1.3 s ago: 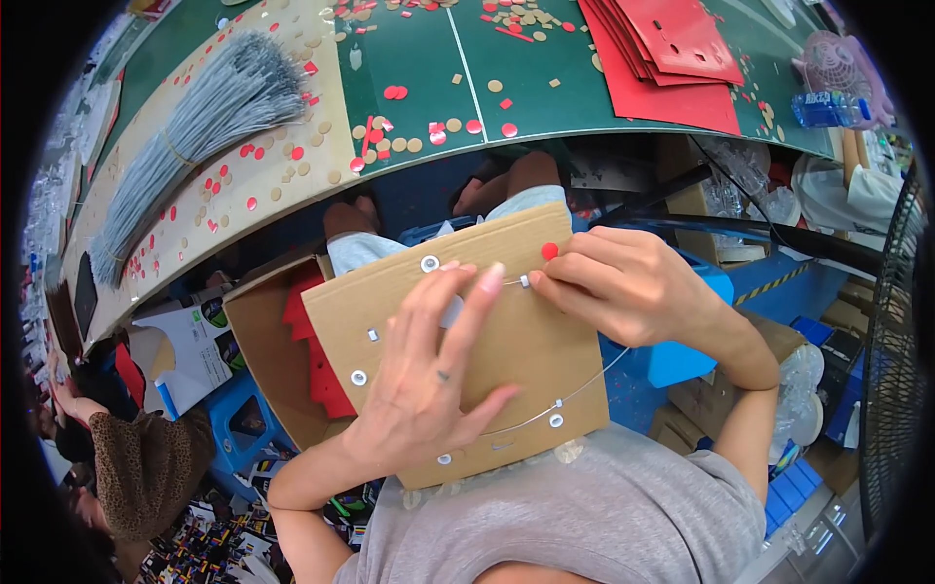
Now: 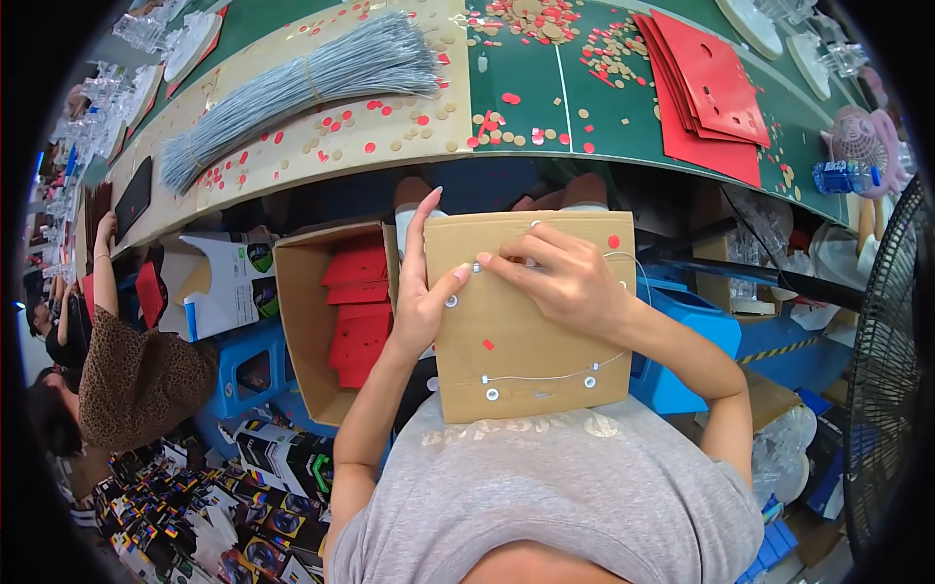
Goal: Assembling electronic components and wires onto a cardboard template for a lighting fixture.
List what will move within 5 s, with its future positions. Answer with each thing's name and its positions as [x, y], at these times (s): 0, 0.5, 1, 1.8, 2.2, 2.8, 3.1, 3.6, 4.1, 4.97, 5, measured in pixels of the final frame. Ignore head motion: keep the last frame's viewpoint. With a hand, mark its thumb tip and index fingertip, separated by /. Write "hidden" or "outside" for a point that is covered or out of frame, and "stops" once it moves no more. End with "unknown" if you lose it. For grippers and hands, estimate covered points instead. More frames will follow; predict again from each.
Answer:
brown cardboard template with white fittings: [533, 318] [532, 314] [541, 312] [539, 312] [537, 312] [543, 314] [543, 302] [536, 299] [529, 294] [547, 308] [543, 306]
thin silver wire: [644, 285] [646, 283] [653, 284] [653, 281] [649, 284] [637, 293] [634, 318] [620, 320] [613, 312] [616, 329] [616, 325]
left hand: [467, 271]/[434, 191] [469, 271]/[452, 195] [478, 267]/[461, 190] [474, 283]/[455, 190] [474, 279]/[449, 188] [482, 270]/[474, 201] [456, 250]/[462, 238] [446, 267]/[438, 276] [440, 238]/[447, 265] [449, 364]/[419, 342] [449, 350]/[418, 321]
right hand: [522, 277]/[486, 258] [535, 291]/[500, 254] [543, 287]/[504, 250] [545, 287]/[509, 251] [542, 284]/[513, 250] [537, 284]/[512, 254] [618, 294]/[647, 258] [591, 324]/[616, 284] [595, 323]/[607, 289] [498, 305]/[456, 247] [495, 301]/[455, 243]

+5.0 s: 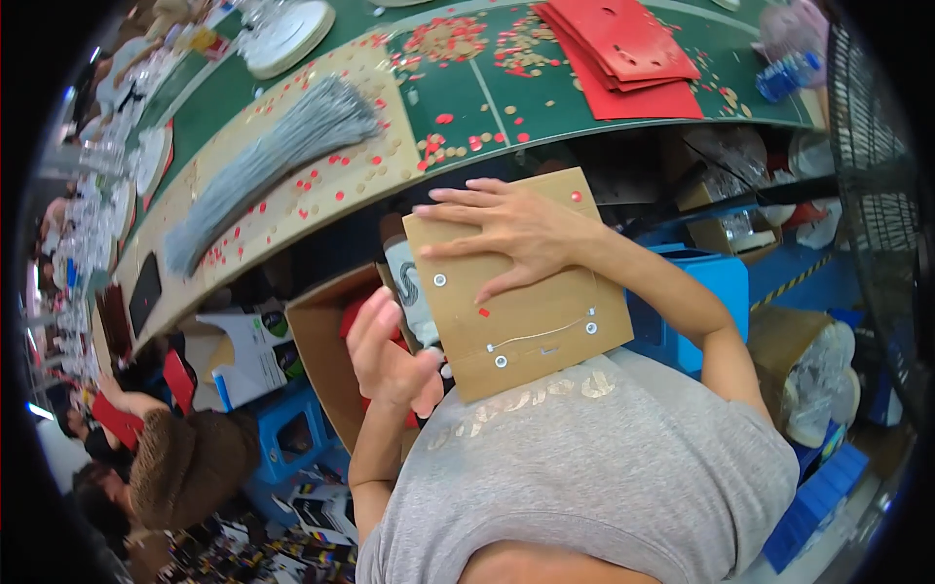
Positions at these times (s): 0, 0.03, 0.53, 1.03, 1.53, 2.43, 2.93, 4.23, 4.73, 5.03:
brown cardboard template with white fittings: [523, 286] [520, 286] [499, 296] [495, 293] [497, 287] [502, 284] [502, 294] [518, 284] [502, 281] [514, 294]
thin silver wire: [593, 286] [592, 283] [548, 350] [525, 355] [534, 346] [538, 340] [539, 348] [561, 339] [536, 339] [528, 354]
left hand: [437, 350]/[400, 331] [435, 339]/[397, 315] [437, 276]/[422, 264] [421, 260]/[422, 248] [444, 264]/[438, 258] [453, 250]/[445, 245] [452, 259]/[441, 254] [493, 265]/[478, 254] [440, 258]/[453, 225] [431, 274]/[447, 241]
right hand: [480, 297]/[426, 255] [477, 294]/[425, 252] [498, 242]/[486, 197] [494, 215]/[470, 208] [491, 216]/[468, 206] [481, 240]/[462, 231] [473, 250]/[468, 243] [483, 230]/[483, 227] [463, 258]/[459, 233] [455, 261]/[462, 241]

